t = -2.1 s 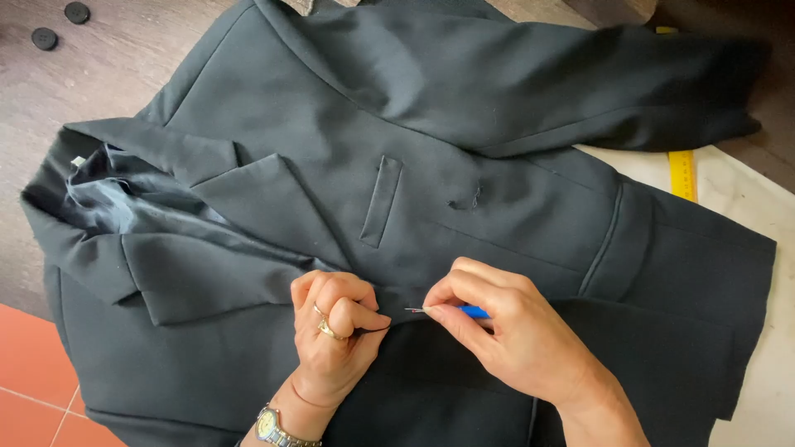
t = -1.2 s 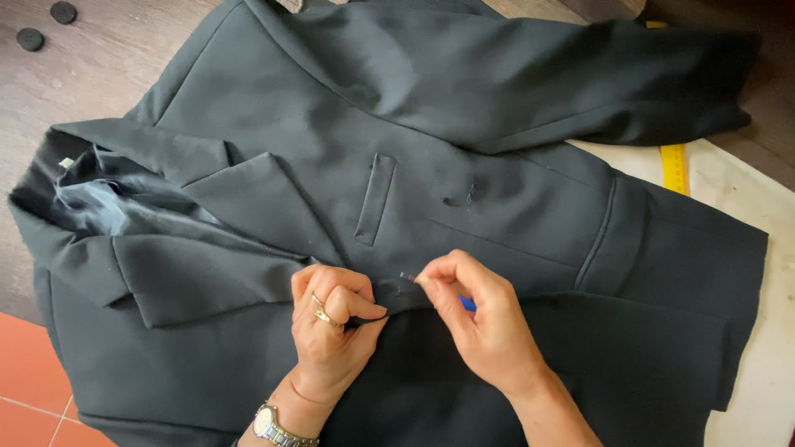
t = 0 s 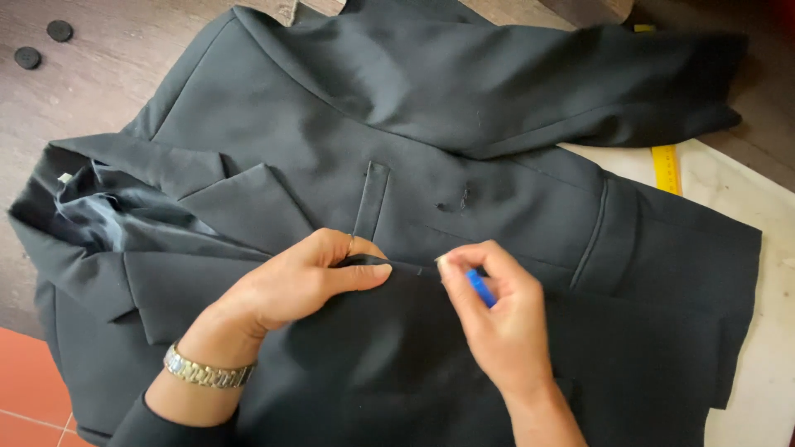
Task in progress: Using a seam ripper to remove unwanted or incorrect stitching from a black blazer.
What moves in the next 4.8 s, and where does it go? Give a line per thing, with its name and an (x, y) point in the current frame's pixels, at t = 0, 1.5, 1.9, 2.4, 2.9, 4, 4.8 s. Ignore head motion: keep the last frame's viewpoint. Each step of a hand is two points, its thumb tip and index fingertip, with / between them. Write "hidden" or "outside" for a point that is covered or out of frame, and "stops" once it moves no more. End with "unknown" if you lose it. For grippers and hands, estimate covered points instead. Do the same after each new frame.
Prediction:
blue seam ripper: (478, 284) (457, 253) (445, 293) (442, 289) (443, 291) (435, 268) (419, 288)
left hand: (393, 271)/(385, 299) (388, 264)/(393, 282) (390, 263)/(394, 283) (388, 265)/(390, 283) (387, 264)/(386, 279) stops
right hand: (444, 264)/(443, 273) (453, 254)/(442, 242) (425, 289)/(418, 289) (424, 288)/(416, 287) (415, 281)/(410, 280) (408, 259)/(417, 274) (400, 275)/(402, 276)

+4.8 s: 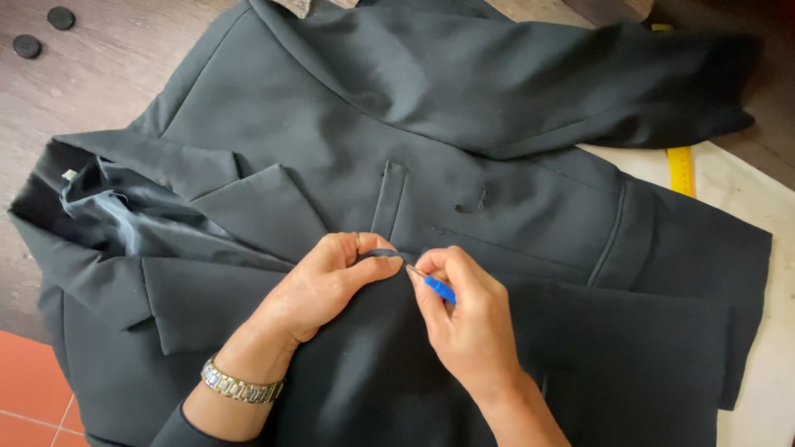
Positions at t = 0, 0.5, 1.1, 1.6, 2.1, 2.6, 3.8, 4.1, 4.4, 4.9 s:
blue seam ripper: (436, 286) (529, 229) (616, 292) (549, 297) (518, 322) (545, 310) (530, 267) (555, 238) (541, 262) (499, 257)
black blazer: (407, 240) (409, 238) (396, 234) (393, 227) (406, 226) (404, 227) (404, 229) (404, 229) (406, 229) (398, 233)
left hand: (399, 261)/(397, 278) (401, 262)/(401, 279) (280, 266)/(262, 245) (449, 271)/(440, 263) (466, 262)/(460, 286) (463, 262)/(453, 286) (458, 260)/(444, 282) (459, 259)/(449, 287) (460, 258)/(452, 286) (456, 254)/(456, 280)
right hand: (416, 272)/(418, 274) (503, 220)/(498, 193) (582, 293)/(590, 300) (531, 275)/(503, 266) (492, 305)/(486, 268) (520, 288)/(505, 269) (487, 261)/(496, 267) (529, 227)/(530, 235) (511, 252)/(512, 261) (474, 250)/(474, 263)

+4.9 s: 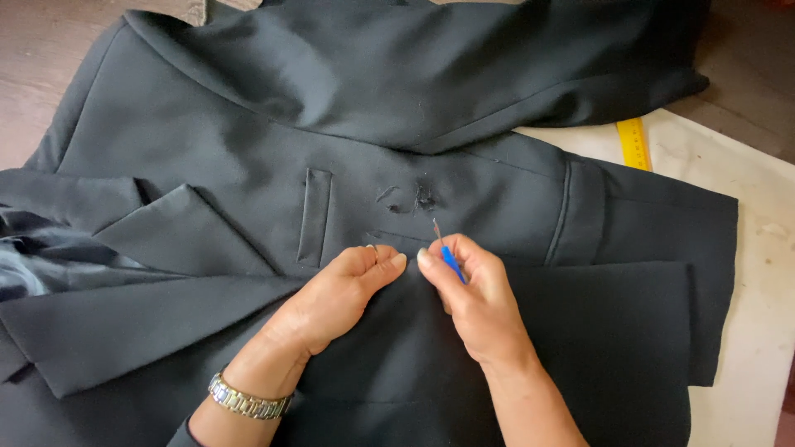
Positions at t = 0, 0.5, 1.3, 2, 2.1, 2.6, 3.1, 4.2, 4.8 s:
blue seam ripper: (448, 258) (492, 284) (472, 296) (461, 293) (457, 293) (474, 277) (502, 219) (465, 328) (454, 324)
left hand: (407, 259)/(411, 286) (409, 273)/(407, 289) (407, 271)/(408, 289) (403, 271)/(411, 283) (404, 272)/(406, 288) (400, 273)/(402, 285) (403, 275)/(405, 287) (351, 323)/(362, 358) (365, 315)/(365, 351)
right hand: (422, 254)/(424, 268) (459, 264)/(426, 244) (445, 282)/(418, 266) (430, 283)/(409, 259) (426, 282)/(405, 263) (438, 254)/(433, 249) (478, 219)/(475, 227) (424, 326)/(435, 342) (420, 326)/(434, 338)

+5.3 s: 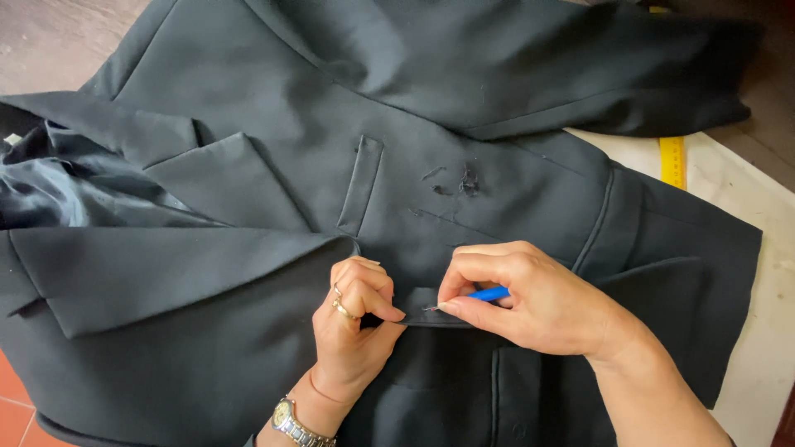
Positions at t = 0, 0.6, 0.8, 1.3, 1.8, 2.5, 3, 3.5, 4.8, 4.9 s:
blue seam ripper: (483, 297) (489, 287) (475, 287) (517, 225) (488, 276) (496, 321) (487, 320) (491, 319) (505, 244) (472, 257)
left hand: (399, 291)/(389, 318) (397, 295)/(392, 317) (398, 294)/(391, 318) (392, 295)/(391, 318) (395, 293)/(393, 317) (391, 292)/(393, 320) (393, 289)/(393, 318) (392, 291)/(393, 317) (408, 333)/(395, 362) (405, 336)/(400, 365)
right hand: (448, 306)/(454, 318) (446, 274)/(448, 282) (437, 297)/(439, 293) (488, 224)/(496, 233) (448, 283)/(447, 283) (461, 311)/(435, 287) (457, 316)/(431, 291) (456, 307)/(436, 291) (483, 244)/(493, 250) (452, 257)/(456, 259)

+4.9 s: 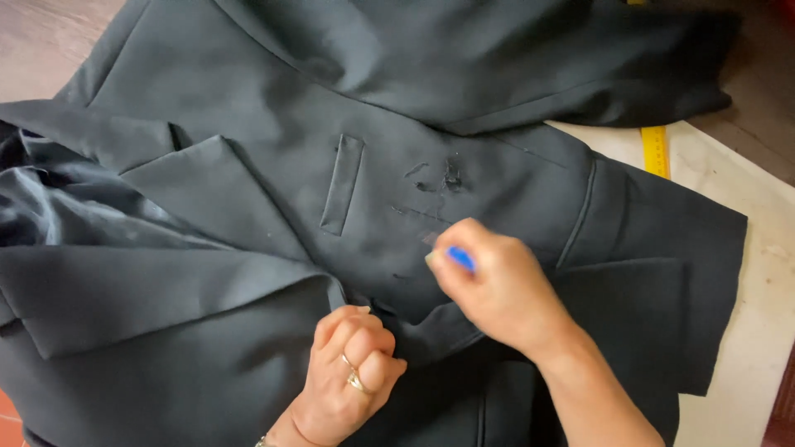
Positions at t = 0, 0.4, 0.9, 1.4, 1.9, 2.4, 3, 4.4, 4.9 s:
blue seam ripper: (457, 256) (464, 231) (514, 241) (430, 271) (473, 292) (458, 289) (452, 271) (453, 270) (476, 256)
left hand: (390, 338)/(385, 367) (382, 322)/(379, 351) (398, 269)/(397, 290) (392, 260)/(396, 279) (393, 261)/(391, 281) (395, 261)/(387, 283) (385, 263)/(392, 277) (395, 264)/(389, 281) (388, 265)/(393, 276)
right hand: (437, 256)/(442, 259) (441, 231)/(448, 227) (475, 228)/(469, 230) (411, 267)/(420, 266) (445, 273)/(420, 253) (433, 277)/(416, 256) (426, 260)/(421, 252) (426, 261)/(435, 266) (452, 248)/(452, 241)

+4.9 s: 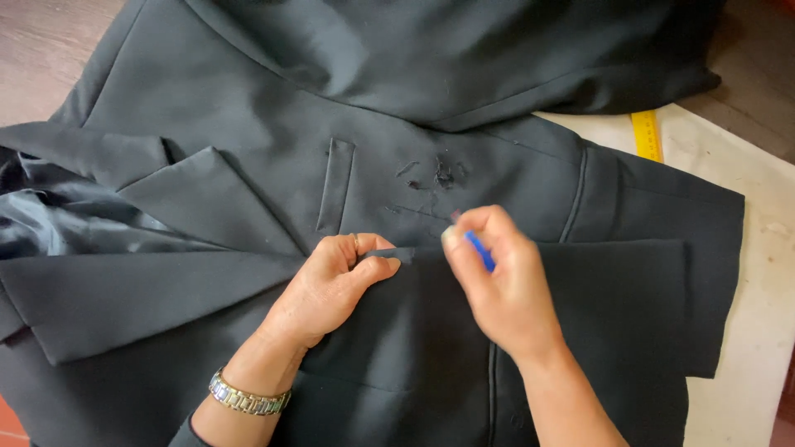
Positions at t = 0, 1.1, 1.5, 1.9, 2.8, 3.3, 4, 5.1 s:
blue seam ripper: (478, 248) (485, 234) (488, 208) (517, 175) (450, 195) (546, 235) (553, 299) (517, 287)
left hand: (391, 262)/(397, 273) (386, 265)/(393, 275) (388, 264)/(395, 273) (390, 272)/(392, 262) (357, 288)/(335, 270) (310, 301)/(310, 239) (477, 262)/(486, 275) (475, 262)/(476, 281)
right hand: (454, 242)/(453, 235) (474, 238)/(460, 237) (461, 196)/(456, 201) (482, 175)/(477, 163) (432, 190)/(428, 182) (513, 231)/(500, 227) (526, 287)/(504, 260) (494, 264)/(477, 255)

